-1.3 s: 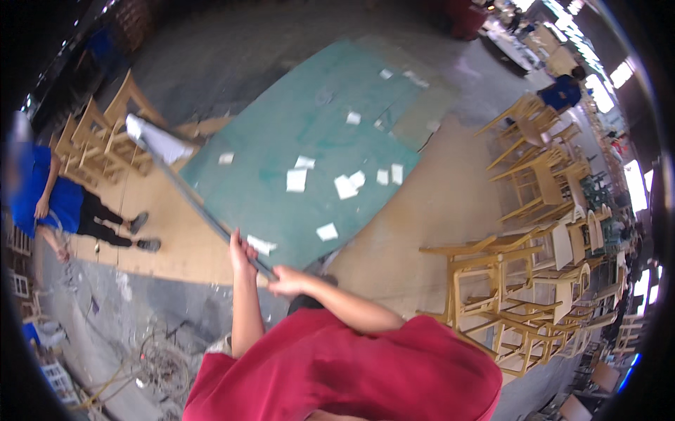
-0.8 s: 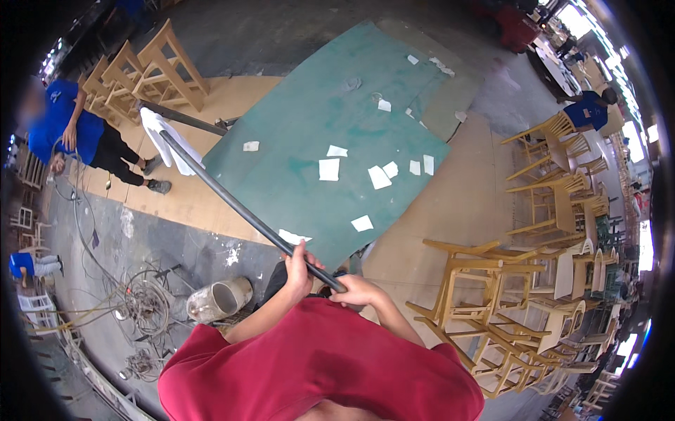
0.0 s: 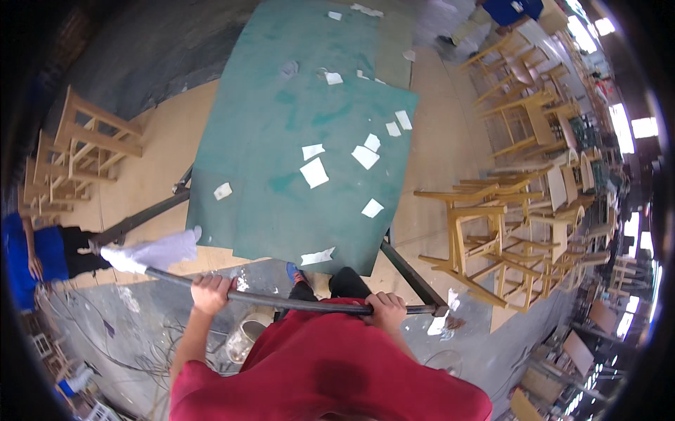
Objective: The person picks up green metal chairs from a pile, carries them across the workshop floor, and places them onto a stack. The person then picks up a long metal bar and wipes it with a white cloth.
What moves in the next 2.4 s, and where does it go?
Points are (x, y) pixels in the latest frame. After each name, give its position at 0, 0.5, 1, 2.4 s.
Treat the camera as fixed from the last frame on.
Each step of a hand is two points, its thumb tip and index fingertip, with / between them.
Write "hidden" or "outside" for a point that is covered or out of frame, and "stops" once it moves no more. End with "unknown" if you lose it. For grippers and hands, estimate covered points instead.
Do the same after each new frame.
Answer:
green-topped flatbed cart with metal handle bar: (301, 153) (306, 147) (311, 175) (276, 166)
left hand: (232, 284)/(224, 288) (239, 277)/(233, 287) (247, 280)/(243, 291) (199, 290)/(186, 286)
right hand: (358, 303)/(369, 303) (372, 295)/(383, 297) (379, 289)/(387, 280) (436, 215)/(443, 205)

